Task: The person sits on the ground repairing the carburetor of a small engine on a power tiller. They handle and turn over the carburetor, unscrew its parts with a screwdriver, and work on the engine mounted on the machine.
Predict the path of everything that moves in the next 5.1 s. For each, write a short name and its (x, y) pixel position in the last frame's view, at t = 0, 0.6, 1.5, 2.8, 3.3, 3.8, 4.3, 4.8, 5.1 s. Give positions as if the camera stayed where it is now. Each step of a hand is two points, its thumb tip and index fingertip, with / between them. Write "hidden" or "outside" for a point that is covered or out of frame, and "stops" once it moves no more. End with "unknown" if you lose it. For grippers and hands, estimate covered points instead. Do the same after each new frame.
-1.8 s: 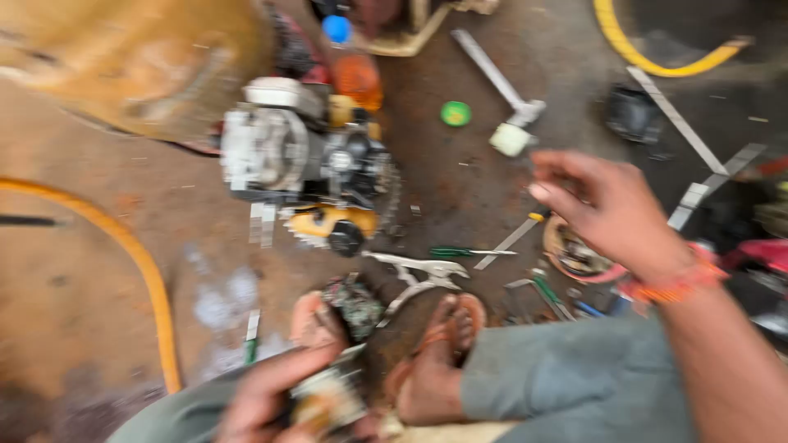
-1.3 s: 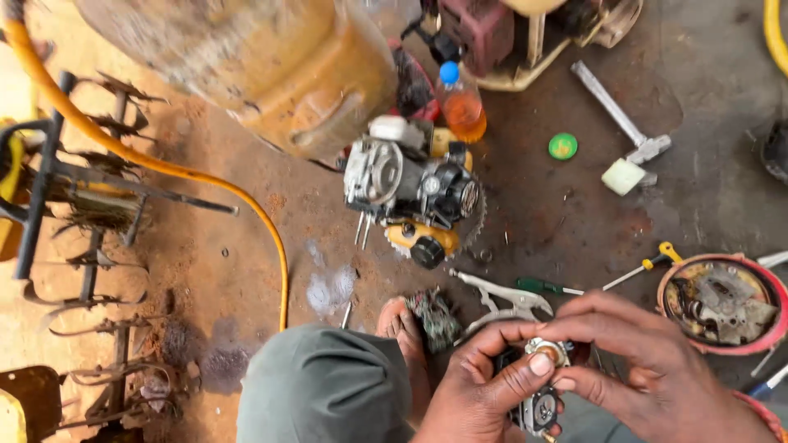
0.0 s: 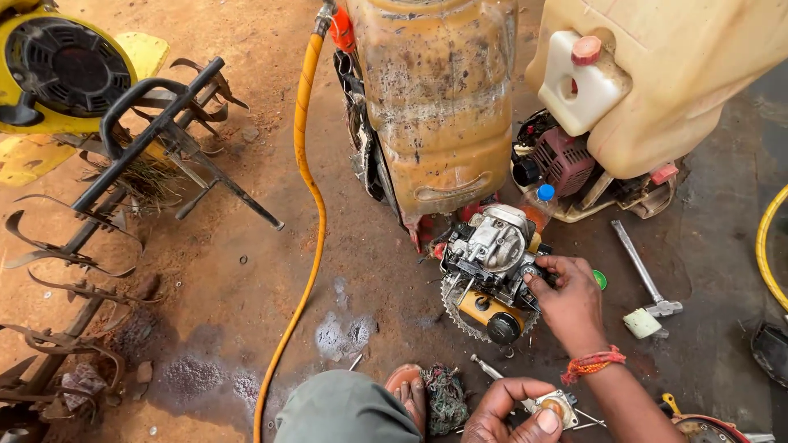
small metal carburetor body: hidden outside outside hidden hidden (533, 394) (539, 442) (531, 432) (531, 436)
carburetor cover with amber primer bulb: (554, 410) (534, 383) (553, 392) hidden hidden (516, 336) (550, 386) (545, 376) (544, 380)
black carburetor diaphragm: (531, 273) (611, 361) outside hidden hidden hidden (554, 427) (539, 431) (538, 436)
left hand: (548, 409)/(547, 389) (528, 387)/(537, 371) (537, 391)/(550, 381) unknown
right hand: (526, 279)/(540, 263) (630, 373)/(630, 355) outside unknown

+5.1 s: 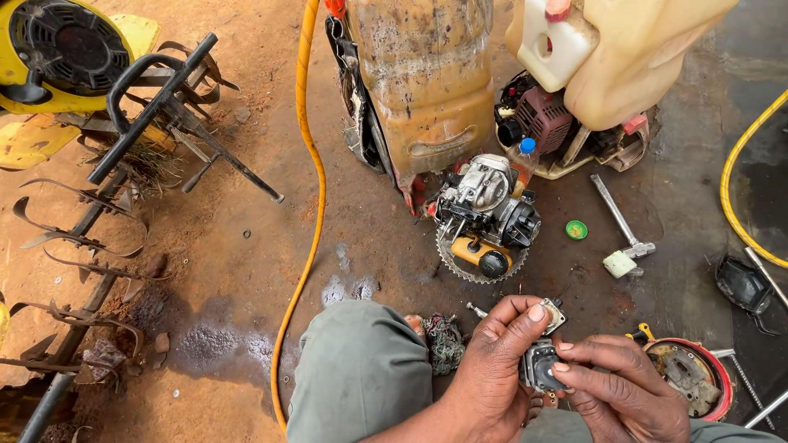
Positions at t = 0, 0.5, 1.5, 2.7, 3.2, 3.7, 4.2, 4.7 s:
small metal carburetor body: (540, 367) (552, 373) (547, 372) (549, 375) (549, 381) (549, 387) (546, 370) (558, 358)
carburetor cover with amber primer bulb: (549, 316) (562, 324) (559, 323) (564, 327) (563, 331) (577, 328) (612, 361) (634, 379)
black carburetor diaphragm: (547, 368) (560, 375) (553, 372) (554, 371) (553, 381) (553, 389) (553, 374) (578, 363)
left hand: (537, 308)/(546, 312) (551, 314)/(559, 319) (545, 314)/(556, 320) (553, 322)/(558, 326) (560, 327)/(563, 326) (550, 322)/(574, 318) (534, 310)/(561, 305) (546, 353)/(561, 302)
right hand: (563, 385)/(561, 367) (571, 384)/(573, 369) (573, 388)/(564, 374) (562, 397)/(543, 382) (600, 370)/(600, 342) (589, 346)/(590, 311) (632, 366)/(630, 347) (657, 381)/(648, 355)

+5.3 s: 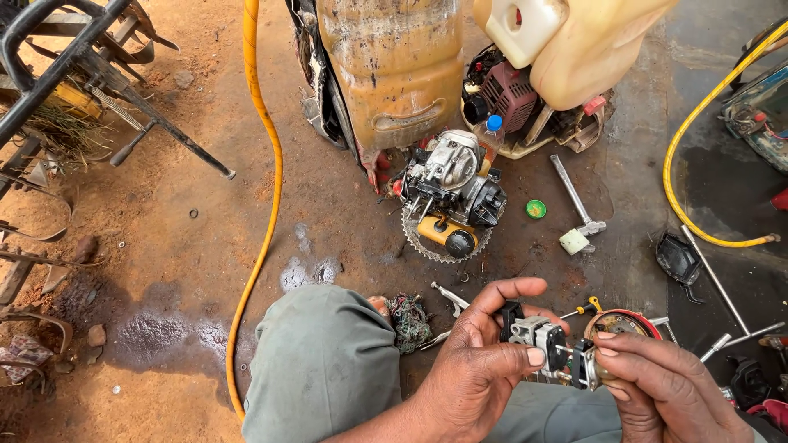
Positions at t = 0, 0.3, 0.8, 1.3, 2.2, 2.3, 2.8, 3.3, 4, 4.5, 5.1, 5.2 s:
carburetor cover with amber primer bulb: (589, 364) (583, 361) (581, 359) (580, 355) (578, 351) (578, 351) (577, 350) (578, 351) (582, 355) (606, 355) (617, 341) (610, 348)
black carburetor diaphragm: (555, 348) (556, 348) (556, 348) (558, 348) hidden hidden hidden hidden hidden (570, 353) (578, 356) (582, 355)
left hand: (536, 357)/(538, 286) (538, 357)/(538, 289) (537, 358)/(539, 289) (539, 359)/(540, 291) (549, 347)/(541, 290) (548, 345)/(540, 290) (545, 341)/(540, 290) (545, 342)/(540, 290) (556, 361)/(542, 295) (549, 353)/(535, 290) (537, 337)/(542, 300) (535, 333)/(543, 302)
right hand: (607, 368)/(609, 349) (603, 367)/(602, 346) (600, 363)/(600, 343) (599, 358)/(599, 339) (586, 363)/(591, 359) (585, 363)/(591, 360) (582, 366)/(590, 360) (585, 377)/(600, 331) (572, 381)/(580, 326) (606, 378)/(609, 327) (613, 365)/(632, 318) (602, 367)/(624, 325)

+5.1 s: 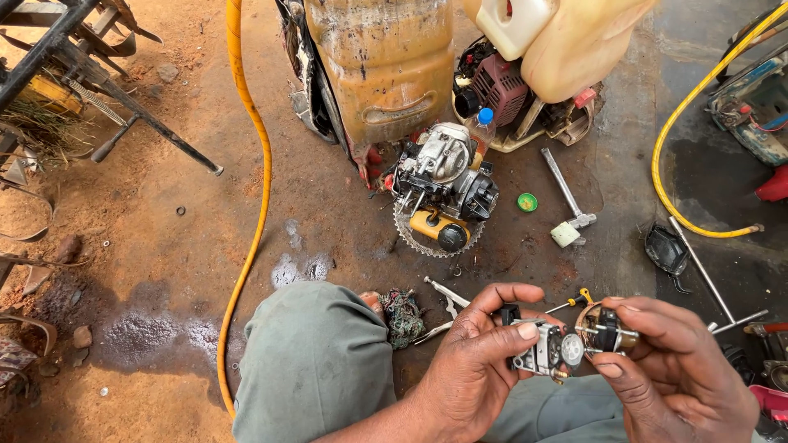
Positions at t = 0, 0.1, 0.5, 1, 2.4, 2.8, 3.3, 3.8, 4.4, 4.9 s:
small metal carburetor body: (534, 346) (536, 346) (528, 343) (527, 346) (541, 367) (541, 368) (542, 369) (542, 367) (542, 361) (543, 358)
carburetor cover with amber primer bulb: (609, 333) (603, 341) (585, 353) (637, 355) (622, 383) (618, 368) (620, 381) (625, 361) (627, 396) (632, 388)
black carburetor diaphragm: (571, 349) (576, 348) (555, 359) (555, 361) (566, 397) (556, 377) (558, 379) (554, 375) (555, 376) (561, 371)
left hand: (531, 331)/(535, 294) (529, 327)/(536, 296) (541, 338)/(536, 296) (545, 356)/(539, 299) (533, 339)/(551, 310) (534, 340)/(554, 315) (538, 342)/(554, 315) (532, 339)/(554, 318) (531, 352)/(550, 311) (547, 375)/(553, 313)
right hand: (606, 357)/(624, 311) (595, 360)/(616, 317) (582, 377)/(595, 332) (645, 376)/(643, 321) (585, 403)/(588, 382) (579, 390)/(579, 366) (579, 403)/(575, 376) (584, 388)/(586, 352) (575, 381)/(569, 360) (587, 379)/(584, 355)

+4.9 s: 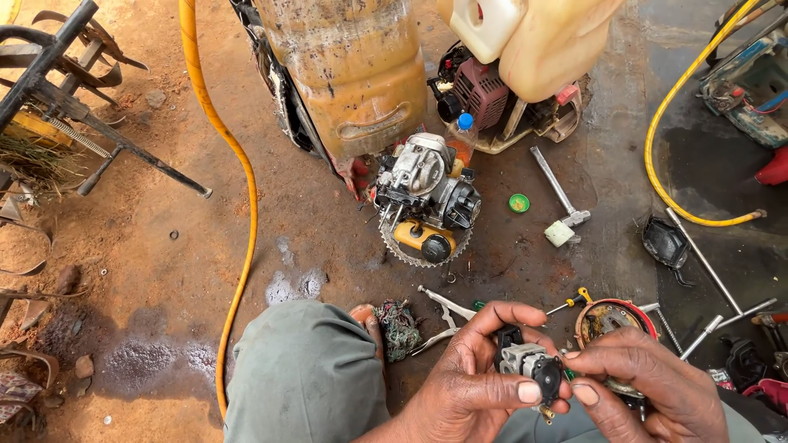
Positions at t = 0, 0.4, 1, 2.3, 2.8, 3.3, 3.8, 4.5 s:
small metal carburetor body: (527, 365) (525, 367) (524, 368) (516, 358) stops
carburetor cover with amber primer bulb: (624, 391) (614, 400) (606, 362) (596, 370) (587, 362) (574, 367) (560, 368) (552, 363)
black carburetor diaphragm: (549, 378) (540, 373) (539, 376) (531, 364) (531, 364) (532, 365) (529, 363) hidden
left hand: (529, 385)/(538, 318) (509, 355)/(533, 313) (512, 371)/(533, 315) (502, 340)/(523, 298) (502, 339)/(521, 300) (505, 341)/(521, 301) stops
right hand: (579, 383)/(575, 359) (559, 392)/(555, 365) (581, 373)/(576, 335) (613, 399)/(622, 354) (603, 392)/(621, 349) (589, 396)/(604, 351) (575, 399)/(587, 355) (555, 402)/(556, 352)

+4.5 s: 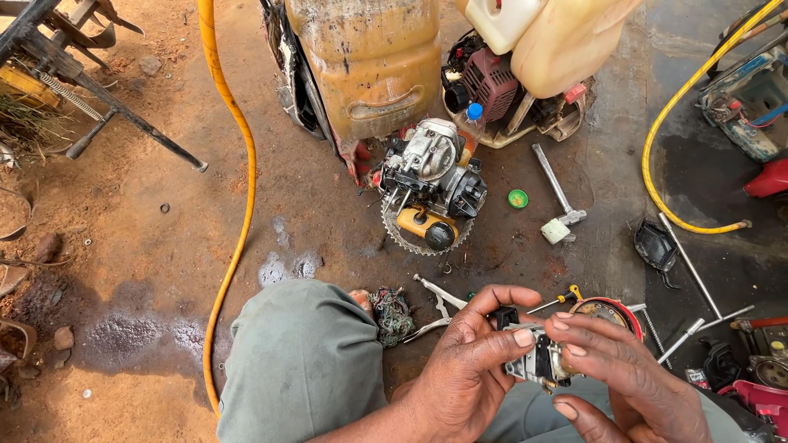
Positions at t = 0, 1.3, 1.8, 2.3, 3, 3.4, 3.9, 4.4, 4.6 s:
small metal carburetor body: (524, 349) (520, 337) (512, 332) (522, 336) (525, 341) (522, 340) (520, 330) (418, 273) (429, 280)
carburetor cover with amber primer bulb: (563, 361) (557, 347) (549, 340) (558, 348) (561, 348) (555, 348) (561, 345) (453, 282) (470, 298)
left hand: (524, 334)/(530, 300) (531, 334)/(520, 284) (521, 327)/(507, 272) (530, 333)/(520, 281) (522, 324)/(525, 288) (523, 325)/(524, 287) (546, 346)/(514, 265) (431, 286)/(412, 223) (446, 297)/(427, 231)
right hand: (562, 400)/(569, 349) (580, 383)/(610, 359) (562, 377)/(570, 354) (571, 379)/(592, 345) (562, 375)/(570, 340) (558, 372)/(570, 339) (558, 375)/(580, 330) (541, 270)/(542, 249) (510, 276)/(512, 263)

